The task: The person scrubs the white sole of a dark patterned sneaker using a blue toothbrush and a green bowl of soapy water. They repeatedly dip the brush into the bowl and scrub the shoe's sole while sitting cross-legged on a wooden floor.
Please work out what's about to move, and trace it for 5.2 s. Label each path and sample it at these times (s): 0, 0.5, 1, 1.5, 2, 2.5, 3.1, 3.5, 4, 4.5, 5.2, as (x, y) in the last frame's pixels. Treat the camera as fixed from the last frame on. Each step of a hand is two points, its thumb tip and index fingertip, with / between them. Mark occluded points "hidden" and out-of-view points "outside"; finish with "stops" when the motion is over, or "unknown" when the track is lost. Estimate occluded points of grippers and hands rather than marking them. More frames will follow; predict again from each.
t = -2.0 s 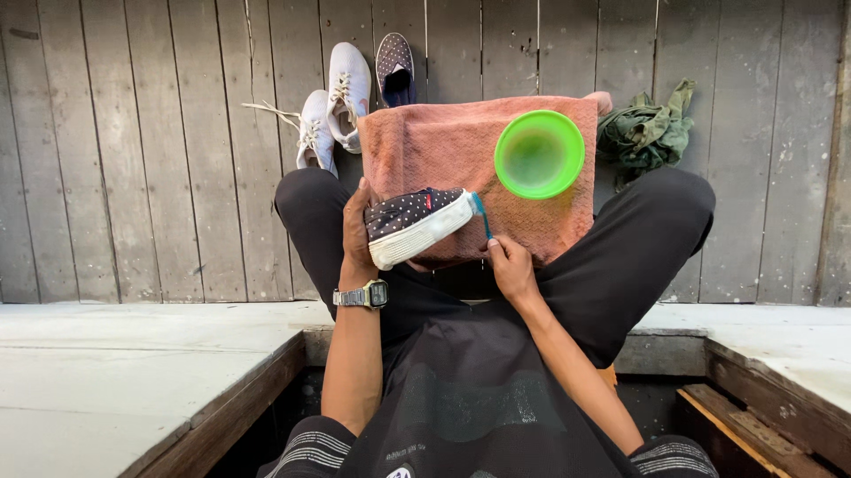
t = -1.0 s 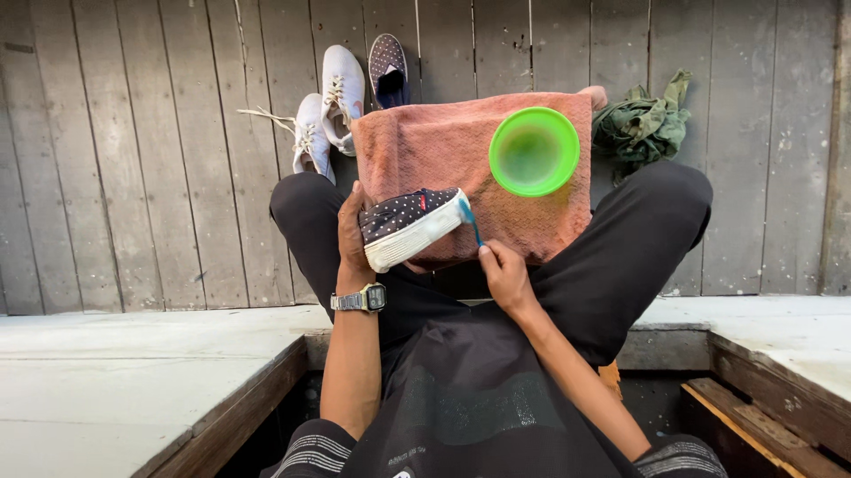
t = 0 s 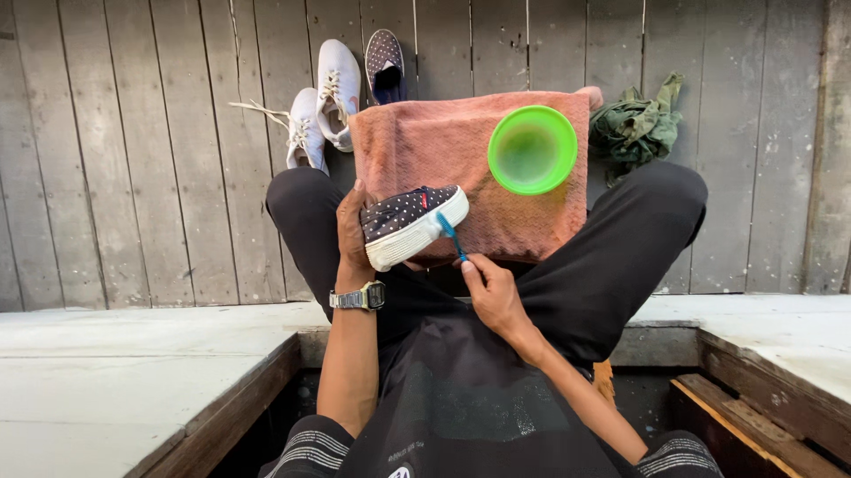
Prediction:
blue toothbrush: (453, 239) (464, 234) (457, 241) (465, 236) (437, 250) (412, 265) (435, 251) (418, 259) stops
right hand: (467, 263)/(456, 264) (474, 260)/(462, 262) (471, 265)/(457, 264) (474, 269)/(459, 269) (451, 276)/(438, 276) (428, 287)/(416, 287) (448, 277)/(438, 276) (434, 288)/(422, 288) (434, 287)/(431, 281) (433, 288)/(430, 276) (438, 287)/(435, 266)

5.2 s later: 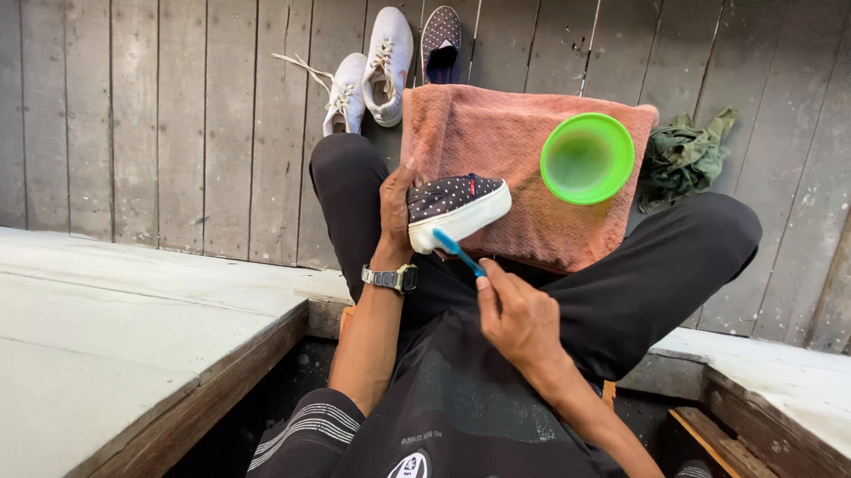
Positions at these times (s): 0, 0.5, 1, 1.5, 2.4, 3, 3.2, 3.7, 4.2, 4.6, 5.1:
dark polka-dot sneaker with white sole: (456, 210) (457, 209) (454, 208) (458, 209) (457, 211) (457, 212) (458, 212) (461, 213) (467, 222) (467, 217) (474, 212)
blue toothbrush: (461, 255) (441, 271) (463, 250) (477, 251) (492, 241) (504, 235) (494, 242) (513, 231) (523, 225) stops
left hand: (413, 161)/(418, 187) (415, 160)/(420, 184) (414, 162)/(417, 185) (416, 161)/(419, 185) (414, 161)/(418, 188) (414, 162)/(417, 190) (412, 161)/(414, 189) (421, 161)/(422, 194) (407, 169)/(424, 205) (398, 160)/(420, 191) (422, 165)/(438, 166)
right hand: (479, 281)/(478, 258) (464, 295)/(465, 275) (477, 280)/(480, 262) (492, 274)/(471, 272) (503, 262)/(490, 262) (515, 256)/(504, 257) (506, 263)/(494, 265) (521, 255)/(510, 258) (526, 250)/(516, 254) (523, 250)/(515, 245) (522, 246)/(511, 243)

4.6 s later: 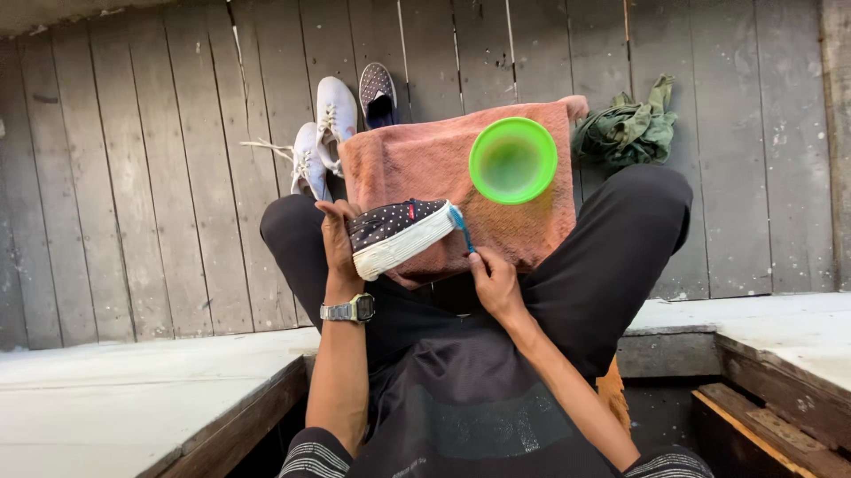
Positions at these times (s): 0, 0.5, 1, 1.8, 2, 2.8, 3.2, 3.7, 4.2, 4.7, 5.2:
blue toothbrush: (464, 231) (467, 227) (456, 235) (492, 200) (515, 175) (515, 175) (508, 172) (518, 171) (513, 169) stops
left hand: (318, 203)/(351, 224) (336, 201)/(357, 198) (329, 203)/(353, 219) (344, 206)/(359, 232) (344, 206)/(356, 233) (347, 209)/(365, 230) (341, 207)/(360, 225) (341, 208)/(357, 230) (342, 208)/(364, 222) (341, 206)/(355, 232) (341, 205)/(356, 230)
right hand: (471, 253)/(465, 251) (474, 250)/(466, 250) (466, 256)/(457, 253) (509, 230)/(501, 221) (532, 200)/(534, 189) (532, 194)/(536, 187) (522, 187)/(523, 190) (541, 181)/(546, 187) (526, 195)/(531, 190) stops

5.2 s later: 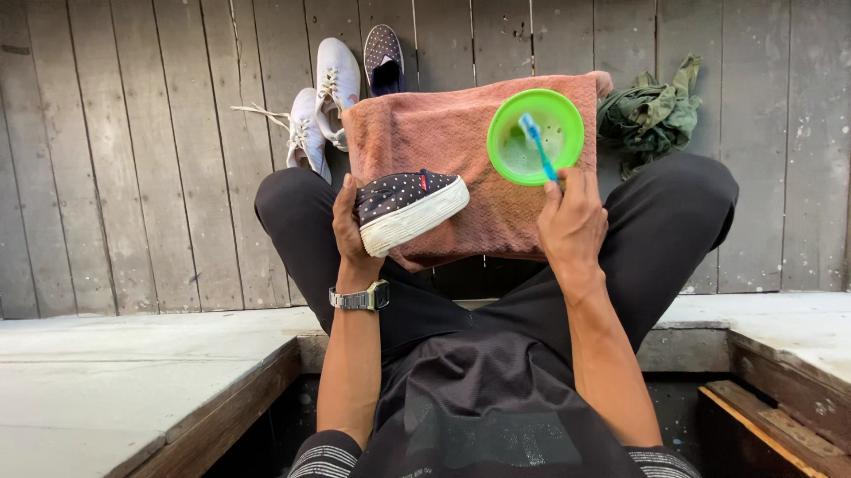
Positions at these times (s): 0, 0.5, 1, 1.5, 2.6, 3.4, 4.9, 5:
blue toothbrush: (541, 151) (532, 170) (489, 207) (450, 228) (469, 217) (463, 224) (479, 211) (464, 221)
right hand: (554, 182)/(558, 177) (544, 203)/(551, 200) (505, 240)/(503, 230) (468, 252)/(462, 251) (483, 243)/(476, 244) (479, 250)/(473, 249) (489, 240)/(482, 242) (481, 244)/(470, 249)

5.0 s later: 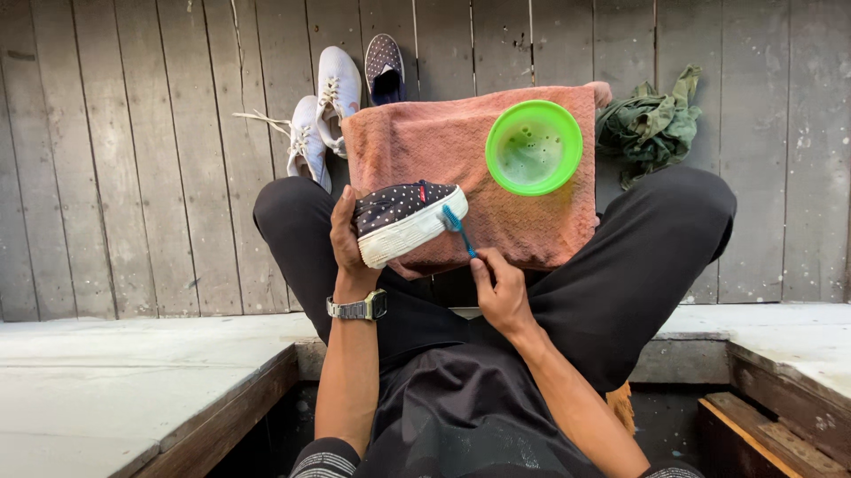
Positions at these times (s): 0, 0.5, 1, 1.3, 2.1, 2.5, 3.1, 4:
blue toothbrush: (461, 232) (476, 220) (462, 229) (470, 223) (480, 217) (468, 231) (444, 247) (432, 258)
left hand: (350, 190)/(359, 217) (350, 188)/(360, 216) (350, 189)/(360, 213) (362, 200)/(370, 184) (351, 188)/(356, 210) (354, 190)/(357, 215) (359, 192)/(367, 216) (360, 191)/(369, 209)
right hand: (478, 255)/(468, 260) (484, 250)/(479, 251) (475, 254)/(469, 256) (480, 248)/(473, 250) (488, 243)/(478, 247) (480, 257)/(472, 259) (463, 277)/(451, 280) (451, 287)/(446, 286)

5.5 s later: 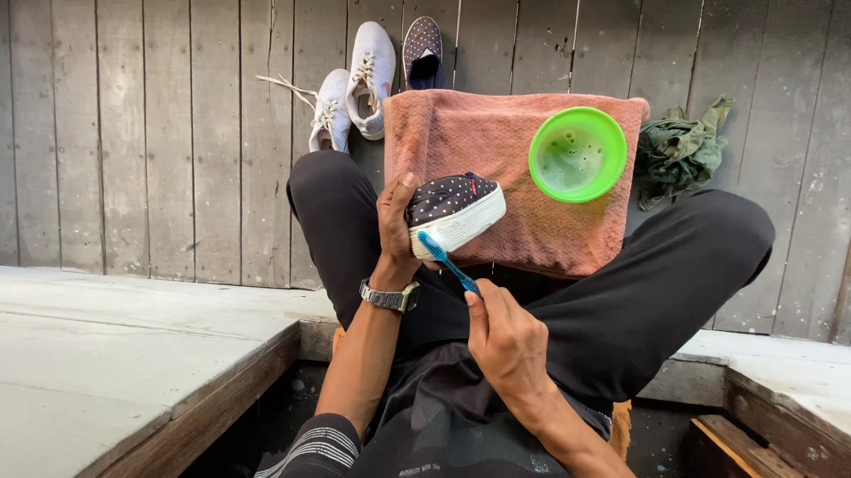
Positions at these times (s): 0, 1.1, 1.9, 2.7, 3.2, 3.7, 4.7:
blue toothbrush: (449, 264) (480, 247) (495, 236) (504, 233) (497, 232) (506, 224) (509, 221)
left hand: (414, 176)/(409, 205) (407, 174)/(411, 199) (406, 180)/(424, 201) (401, 179)/(406, 203) (396, 176)/(406, 201) (387, 166)/(396, 198) (390, 170)/(402, 190)
right hand: (471, 296)/(478, 283) (495, 278)/(484, 284) (508, 266)/(498, 272) (512, 261)/(503, 264) (509, 258)/(497, 265) (513, 248)/(503, 257) (517, 244)/(506, 253)

